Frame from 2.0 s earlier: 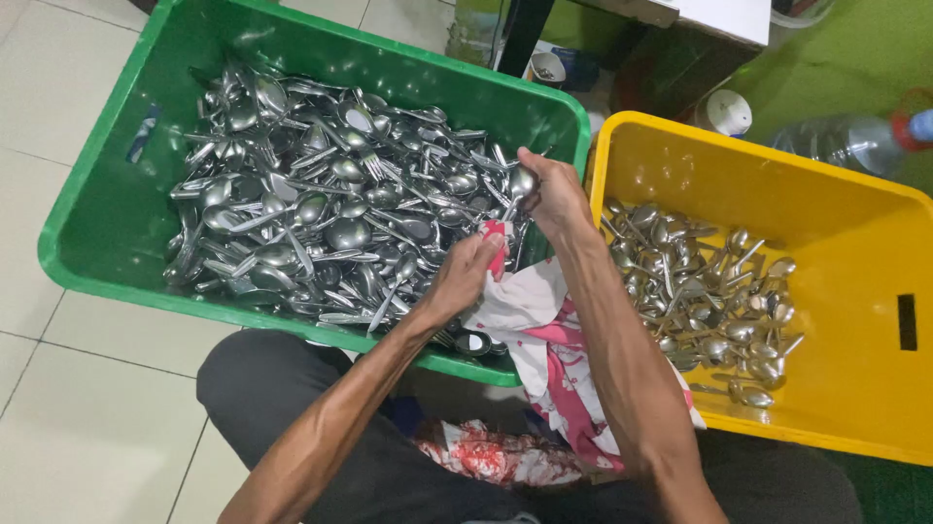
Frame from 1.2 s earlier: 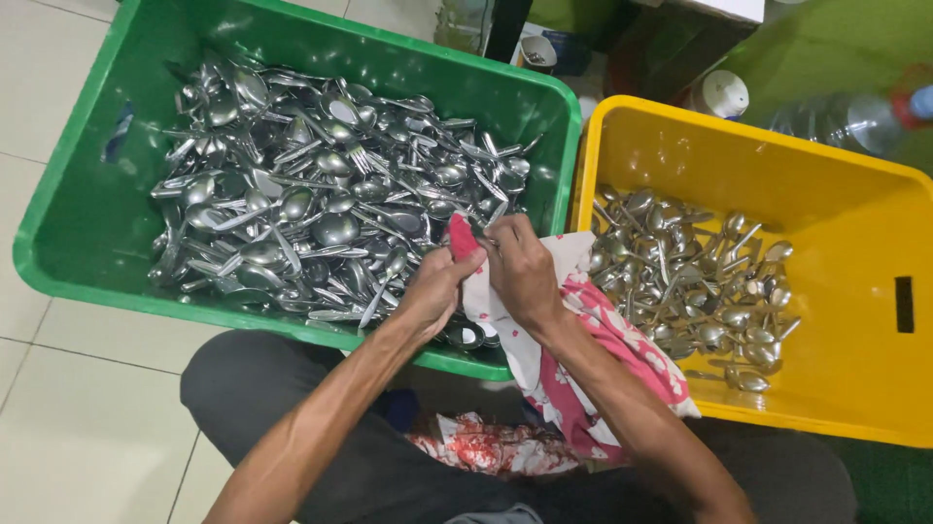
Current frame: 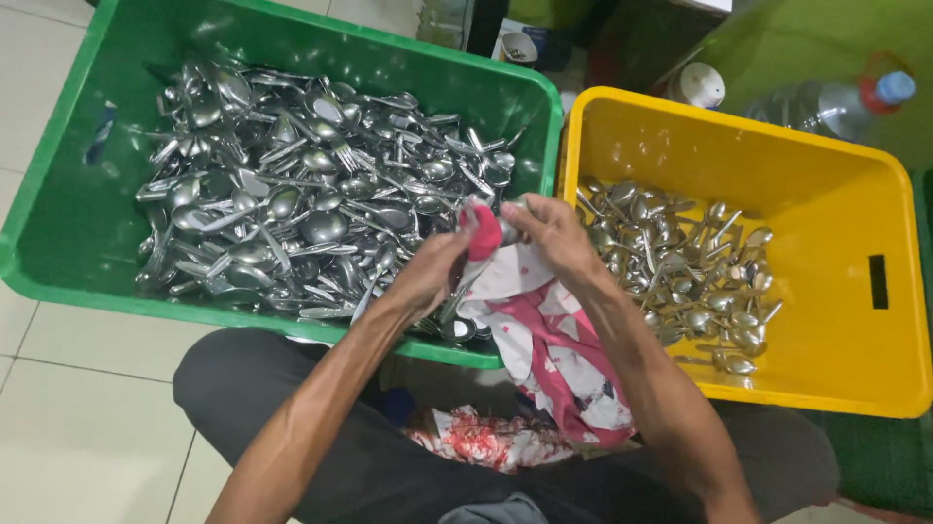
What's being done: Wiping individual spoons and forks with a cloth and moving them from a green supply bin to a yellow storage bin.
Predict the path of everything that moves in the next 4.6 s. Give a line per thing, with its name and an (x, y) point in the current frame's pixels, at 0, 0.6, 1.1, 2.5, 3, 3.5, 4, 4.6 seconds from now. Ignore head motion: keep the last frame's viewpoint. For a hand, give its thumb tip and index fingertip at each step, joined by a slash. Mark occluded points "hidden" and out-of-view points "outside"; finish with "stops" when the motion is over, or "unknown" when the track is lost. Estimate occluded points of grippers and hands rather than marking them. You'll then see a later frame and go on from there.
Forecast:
pink and white floral cloth: (547, 332) (550, 334) (576, 333) (571, 303) (584, 306) (566, 314) stops
steel spoon: (500, 233) (528, 213) (414, 168) (458, 191) (508, 181) (563, 171) hidden hidden
left hand: (472, 230)/(491, 242) (502, 282)/(505, 283) (427, 199)/(447, 206) (450, 235)/(462, 248) (439, 218)/(434, 211) (527, 112)/(517, 104) (427, 182)/(425, 164) (413, 132)/(414, 124)
right hand: (505, 213)/(512, 232) (536, 155)/(544, 179) (446, 300)/(440, 268) (428, 210)/(446, 220) (417, 262)/(445, 275) (412, 251)/(422, 267) (413, 270)/(422, 264) (420, 256)/(423, 265)

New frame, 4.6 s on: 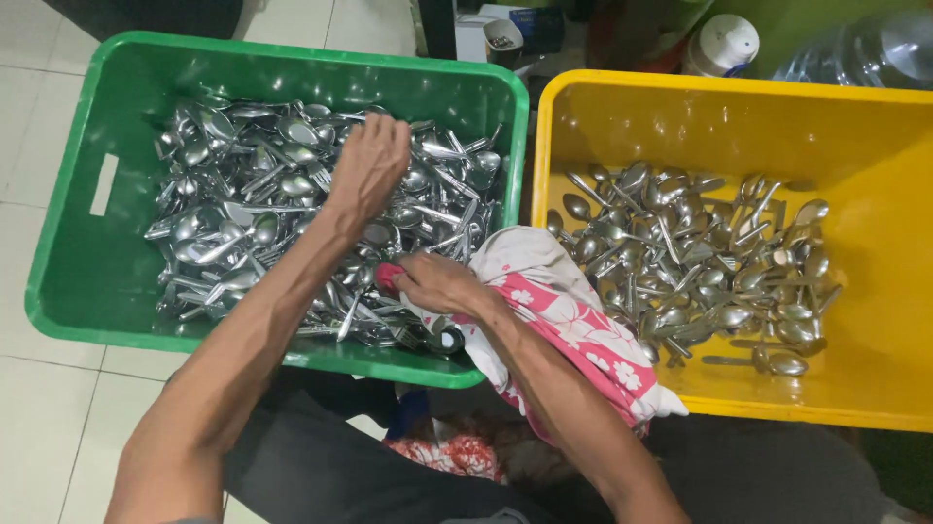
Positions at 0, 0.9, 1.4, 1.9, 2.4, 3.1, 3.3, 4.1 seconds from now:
pink and white floral cloth: (561, 323) (544, 336) (554, 332) (540, 334) (539, 335) (526, 344) (545, 338) (533, 338)
steel spoon: hidden (376, 243) (395, 228) (392, 192) (422, 169) (397, 211) (418, 215) (400, 212)
left hand: (388, 146)/(388, 138) (366, 247)/(371, 252) (358, 246)/(371, 253) (370, 235)/(346, 226) (452, 288)/(436, 292) (397, 236)/(420, 246) (412, 254)/(423, 263) (375, 245)/(403, 247)
right hand: (395, 278)/(404, 285) (399, 219)/(405, 218) (429, 198)/(436, 202) (423, 227)/(428, 220) (441, 214)/(445, 214) (418, 228)/(408, 218) (411, 235)/(408, 230) (454, 197)/(450, 193)

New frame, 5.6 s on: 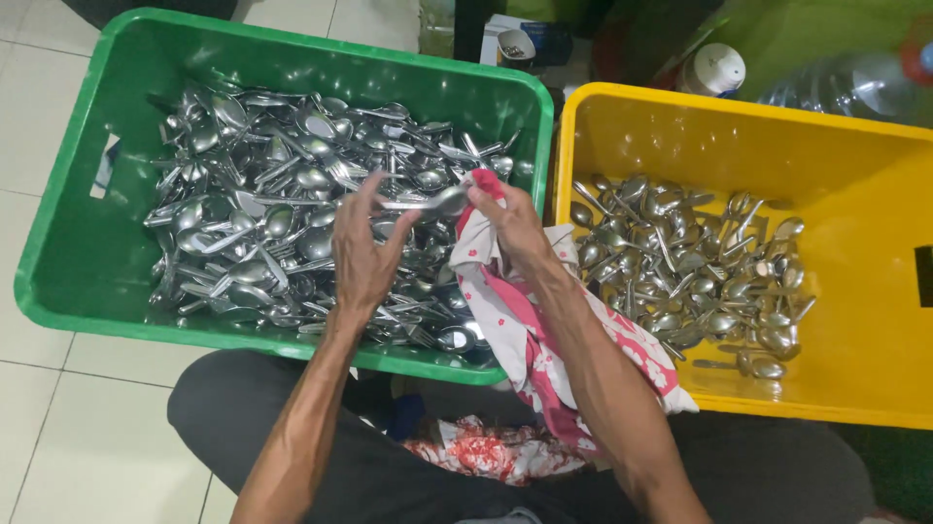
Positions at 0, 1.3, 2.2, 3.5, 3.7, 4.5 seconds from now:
pink and white floral cloth: (561, 320) (580, 320) (573, 324) (571, 331) (566, 329) (554, 327)
steel spoon: (426, 202) hidden (435, 231) (402, 238) (396, 239) hidden
left hand: (413, 205)/(385, 171) (442, 241)/(450, 236) (436, 246)/(426, 219) (414, 224)/(429, 205) (370, 212)/(393, 199) (341, 204)/(370, 184)
right hand: (467, 192)/(463, 184) (441, 219)/(436, 213) (452, 224)/(449, 217) (426, 219)/(431, 221) (416, 264)/(417, 265) (389, 248)/(386, 238)

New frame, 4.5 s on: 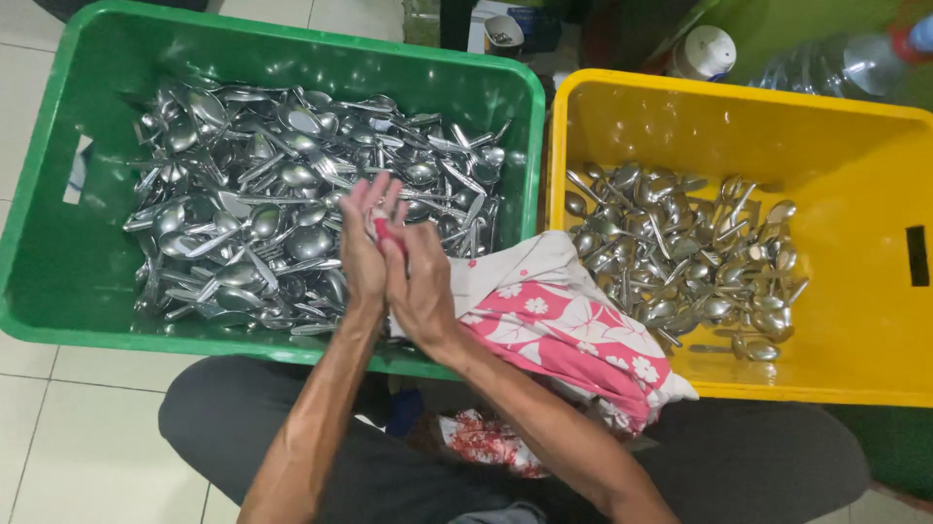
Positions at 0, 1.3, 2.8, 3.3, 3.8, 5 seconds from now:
left hand: (336, 199)/(365, 178) (422, 174)/(427, 163) (412, 249)/(420, 264) (392, 245)/(416, 247) (413, 253)/(418, 255) (424, 217)/(435, 215)
right hand: (385, 243)/(382, 232) (437, 316)/(432, 313) (452, 189)/(445, 173) (472, 188)/(476, 174) (439, 215)/(441, 212) (409, 246)/(421, 256)

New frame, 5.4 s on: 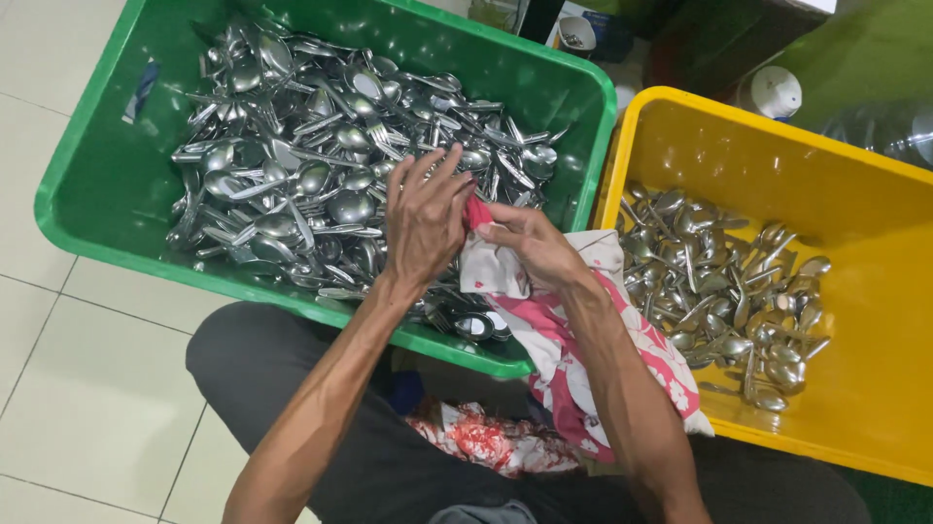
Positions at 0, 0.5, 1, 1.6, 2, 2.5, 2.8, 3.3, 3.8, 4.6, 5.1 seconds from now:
pink and white floral cloth: (586, 332) (586, 333) (582, 326) (613, 337) (602, 334) (588, 331) (585, 325) (589, 321) (578, 321) (595, 321) (589, 325)
steel spoon: hidden hidden (430, 191) (550, 136) (456, 149) (416, 127) (498, 161) (479, 178) (499, 194) (453, 218) (424, 233)
left hand: (471, 184)/(469, 179) (470, 183)/(479, 182) (412, 149)/(432, 156) (503, 239)/(515, 238) (477, 186)/(505, 183) (417, 157)/(442, 170) (467, 208)/(480, 228) (465, 219)/(481, 212) (469, 227)/(488, 210) (433, 170)/(470, 164) (382, 153)/(396, 137)
right hand: (473, 236)/(463, 211) (453, 224)/(446, 231) (452, 235)/(459, 264) (524, 183)/(508, 178) (465, 209)/(467, 233) (475, 224)/(457, 218) (494, 186)/(492, 177) (555, 162)/(555, 152) (542, 159)/(528, 157) (459, 228)/(448, 212) (440, 263)/(446, 275)

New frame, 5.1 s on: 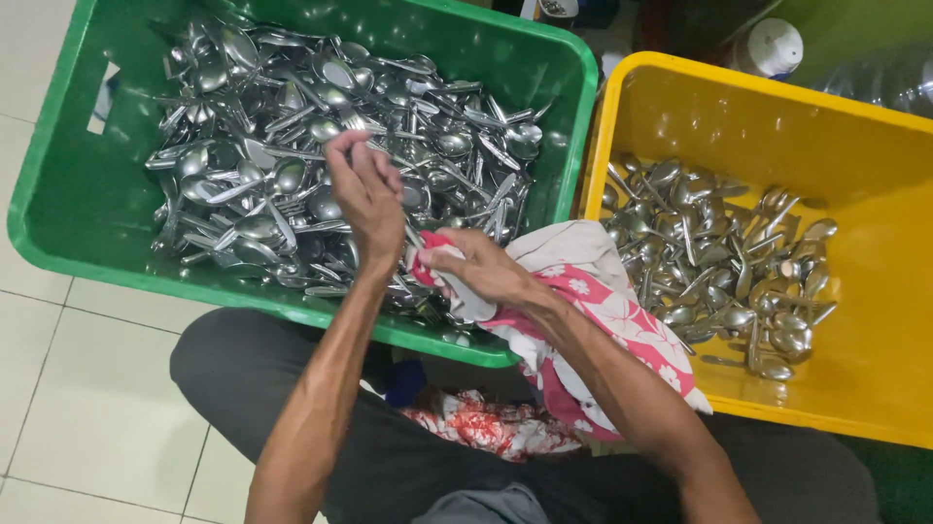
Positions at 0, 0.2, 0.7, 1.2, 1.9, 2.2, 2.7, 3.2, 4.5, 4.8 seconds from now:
pink and white floral cloth: (580, 313) (585, 310) (587, 304) (583, 304) (585, 304) (592, 306) (591, 310) (552, 303) (528, 294) (537, 290)
steel spoon: (405, 227) (359, 198) hidden hidden hidden hidden hidden hidden hidden hidden
steel spoon: hidden hidden hidden hidden hidden (449, 158) (475, 177) (463, 145) (410, 129) (424, 152)
left hand: (355, 146)/(369, 128) (259, 117)/(272, 105) (544, 119)/(548, 117) (500, 156)/(494, 157) (442, 199)/(445, 172) (422, 202)/(420, 207) (445, 218)/(460, 231) (465, 202)/(462, 201) (465, 198)/(443, 209) (462, 197)/(442, 219)
right hand: (423, 257)/(431, 269) (430, 286)/(440, 290) (437, 285)/(451, 296) (429, 289)/(437, 291) (429, 284)/(441, 287) (453, 271)/(437, 260) (525, 160)/(510, 145) (510, 170)/(505, 162) (494, 201)/(468, 172) (556, 184)/(538, 180)

